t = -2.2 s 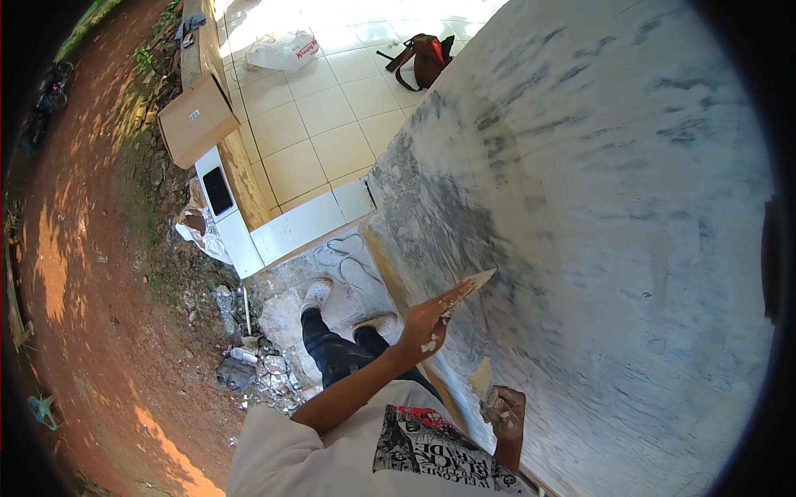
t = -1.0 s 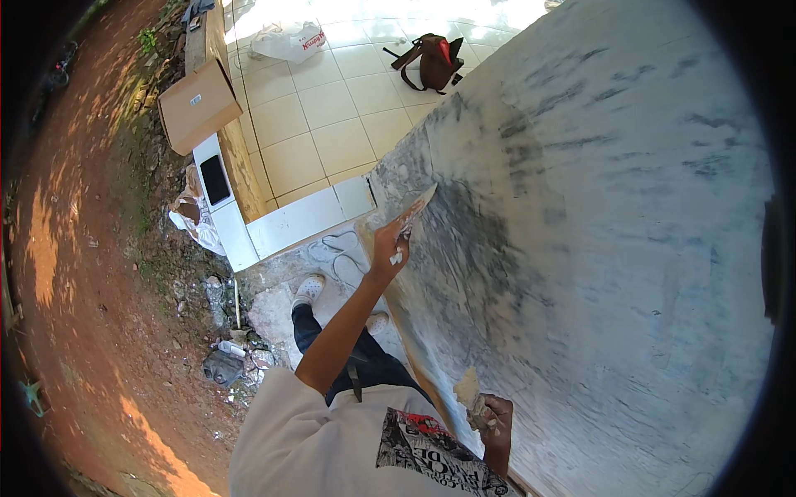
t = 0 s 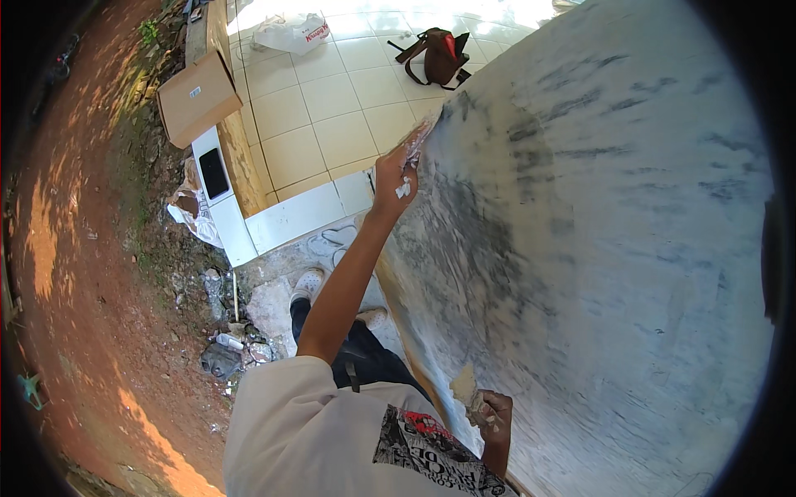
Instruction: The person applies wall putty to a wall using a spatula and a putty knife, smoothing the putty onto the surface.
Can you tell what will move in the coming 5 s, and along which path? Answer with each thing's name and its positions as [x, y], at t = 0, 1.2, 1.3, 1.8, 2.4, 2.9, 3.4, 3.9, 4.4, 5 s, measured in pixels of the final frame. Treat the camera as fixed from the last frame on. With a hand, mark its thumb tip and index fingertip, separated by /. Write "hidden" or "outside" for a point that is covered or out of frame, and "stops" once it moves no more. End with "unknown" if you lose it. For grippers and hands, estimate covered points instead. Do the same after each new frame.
wide red putty-covered spatula: [422, 135] [393, 152] [415, 153] [387, 167] [391, 150] [423, 167] [450, 250] [442, 209] [446, 200] [455, 206]
left hand: [407, 171]/[423, 137] [388, 178]/[400, 151] [401, 193]/[416, 159] [385, 189]/[393, 159] [386, 184]/[391, 156] [403, 206]/[418, 171] [419, 273]/[440, 244] [420, 228]/[434, 199] [429, 227]/[443, 195] [426, 233]/[449, 199]

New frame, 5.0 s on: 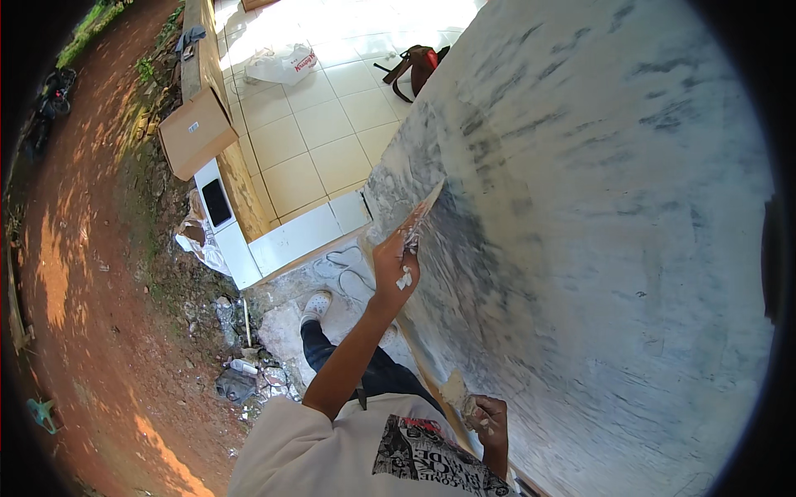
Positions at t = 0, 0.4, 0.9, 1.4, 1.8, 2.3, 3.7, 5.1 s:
wide red putty-covered spatula: [425, 206] [438, 167] [379, 186] [433, 269] [414, 127] [479, 324] [419, 225] [417, 225]
narrow putty knife with handle: [460, 399] [456, 397] [467, 398] [466, 404] [462, 408] [476, 412] [445, 415] [391, 433]
left hand: [402, 236]/[417, 200] [427, 213]/[441, 166] [370, 219]/[379, 188] [405, 289]/[423, 268] [393, 171]/[408, 134] [448, 350]/[471, 327] [396, 251]/[408, 221] [393, 251]/[409, 211]
right hand: [477, 414]/[468, 400] [475, 416]/[467, 400] [481, 414]/[476, 401] [481, 419]/[472, 406] [477, 423]/[470, 410] [486, 423]/[474, 412] [459, 430]/[452, 418] [400, 458]/[400, 440]

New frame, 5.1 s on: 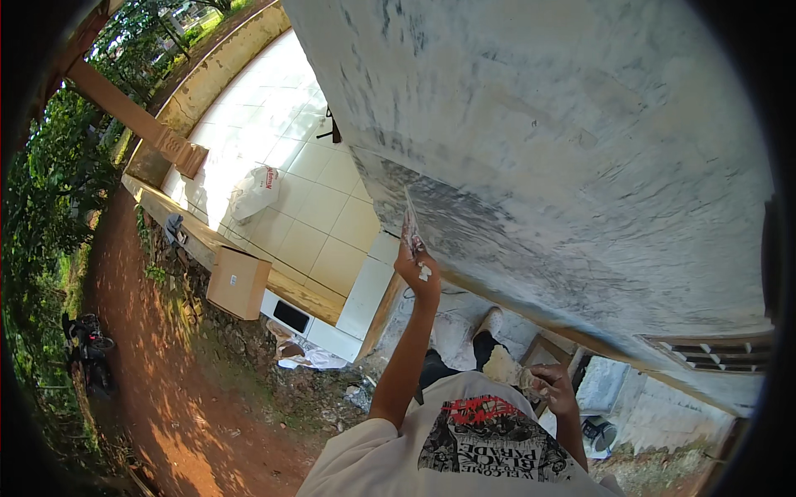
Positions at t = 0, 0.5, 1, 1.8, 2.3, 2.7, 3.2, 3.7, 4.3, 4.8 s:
wide red putty-covered spatula: [412, 219] [421, 208] [420, 195] [439, 197] [511, 273] [435, 203] [393, 191] [386, 220] [432, 233] [441, 207]
narrow putty knife with handle: [514, 373] [510, 380] [505, 377] [512, 375] [555, 380] [544, 369] [545, 362] [549, 354] [553, 355] [546, 356]
left hand: [412, 246]/[399, 215] [419, 238]/[407, 210] [432, 224]/[420, 194] [452, 222]/[441, 191] [499, 296]/[501, 270] [452, 231]/[436, 205] [418, 223]/[400, 198] [410, 241]/[393, 220] [438, 261]/[426, 238] [459, 241]/[445, 209]
right hand: [533, 387]/[526, 374] [523, 391]/[518, 382] [521, 390]/[516, 379] [528, 386]/[523, 377] [568, 395]/[559, 382] [564, 378]/[549, 373] [563, 373]/[555, 361] [566, 366]/[556, 359] [572, 367]/[565, 355] [564, 368]/[556, 358]

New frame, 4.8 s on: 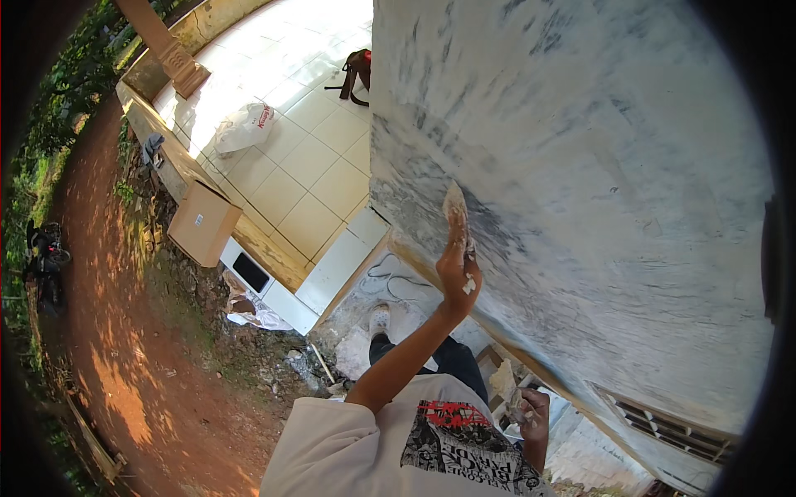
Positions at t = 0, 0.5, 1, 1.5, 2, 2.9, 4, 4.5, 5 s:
wide red putty-covered spatula: [455, 212] [390, 206] [495, 298] [434, 166] [441, 251] [398, 230] [413, 209] [393, 195] [391, 208]
narrow putty knife with handle: [509, 389] [516, 393] [513, 393] [504, 391] [524, 394] [519, 376] [518, 364] stops
left hand: [462, 254]/[460, 217] [406, 235]/[394, 203] [477, 321]/[488, 297] [453, 213]/[442, 175] [437, 283]/[434, 259] [399, 257]/[392, 235] [418, 238]/[415, 212] [410, 231]/[399, 203] [398, 237]/[388, 212]
right hand: [524, 406]/[518, 393] [532, 411]/[516, 396] [530, 408]/[515, 394] [517, 408]/[508, 395] [536, 405]/[522, 398] [531, 385]/[520, 381] [531, 376]/[523, 362] stops

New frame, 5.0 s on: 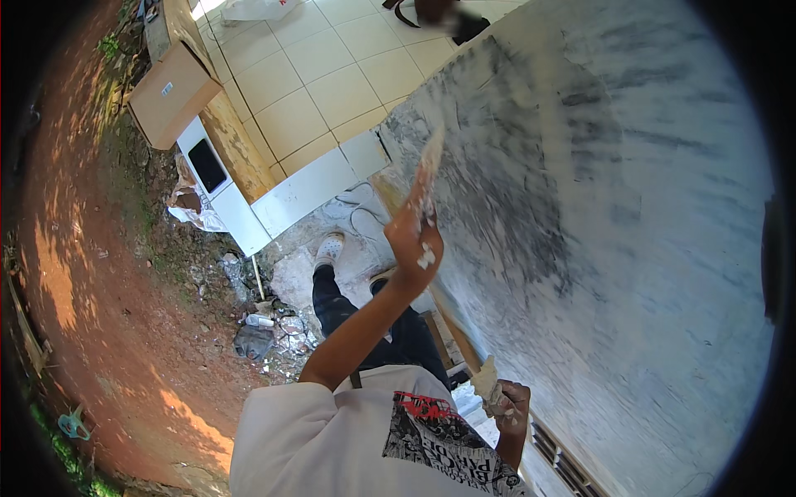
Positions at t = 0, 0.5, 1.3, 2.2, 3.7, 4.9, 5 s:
wide red putty-covered spatula: [430, 163] [503, 257] [522, 273] [444, 386] [439, 448] [447, 444] [450, 438]
narrow putty knife with handle: [490, 388] [489, 396] [485, 417] [483, 404] [454, 447] [458, 417] [457, 421]
left hand: [422, 202]/[426, 168] [481, 301]/[504, 271] [509, 313]/[528, 290] [432, 392]/[437, 362] [427, 453]/[434, 433] [434, 453]/[445, 442] [437, 448]/[444, 435]
right hand: [503, 405]/[496, 385] [499, 410]/[489, 392] [490, 432]/[483, 413] [478, 432]/[486, 420] [448, 452]/[464, 445] [445, 442]/[453, 429] [447, 441]/[455, 428]

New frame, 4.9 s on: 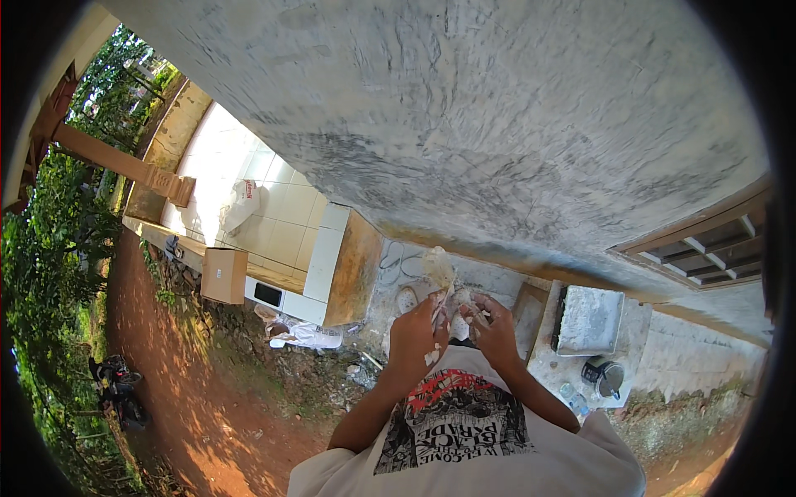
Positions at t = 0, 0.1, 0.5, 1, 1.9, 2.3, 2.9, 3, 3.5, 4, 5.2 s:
wide red putty-covered spatula: [442, 302] [432, 292] [403, 298] [334, 254] [337, 164] [345, 209] [331, 176] [341, 196] [340, 164] [339, 159] [327, 162]
narrow putty knife with handle: [449, 280] [455, 284] [447, 278] [404, 236] [381, 194] [397, 171] [397, 177] [392, 169] [399, 176] [409, 180] [408, 185]
left hand: [439, 320]/[437, 301] [426, 309]/[425, 293] [374, 300]/[386, 287] [318, 259]/[325, 246] [344, 157]/[344, 161] [333, 202]/[337, 193] [313, 175]/[320, 166] [327, 190]/[333, 181] [320, 168]/[325, 163] [320, 158]/[324, 152] [308, 160]/[312, 158]
right hand: [466, 313]/[471, 298] [469, 312]/[473, 297] [464, 308]/[462, 298] [425, 261]/[425, 251] [396, 204]/[398, 206] [411, 175]/[417, 183] [417, 185]/[420, 187] [408, 181]/[410, 183] [420, 190]/[418, 188] [431, 193]/[428, 189] [430, 198]/[427, 194]

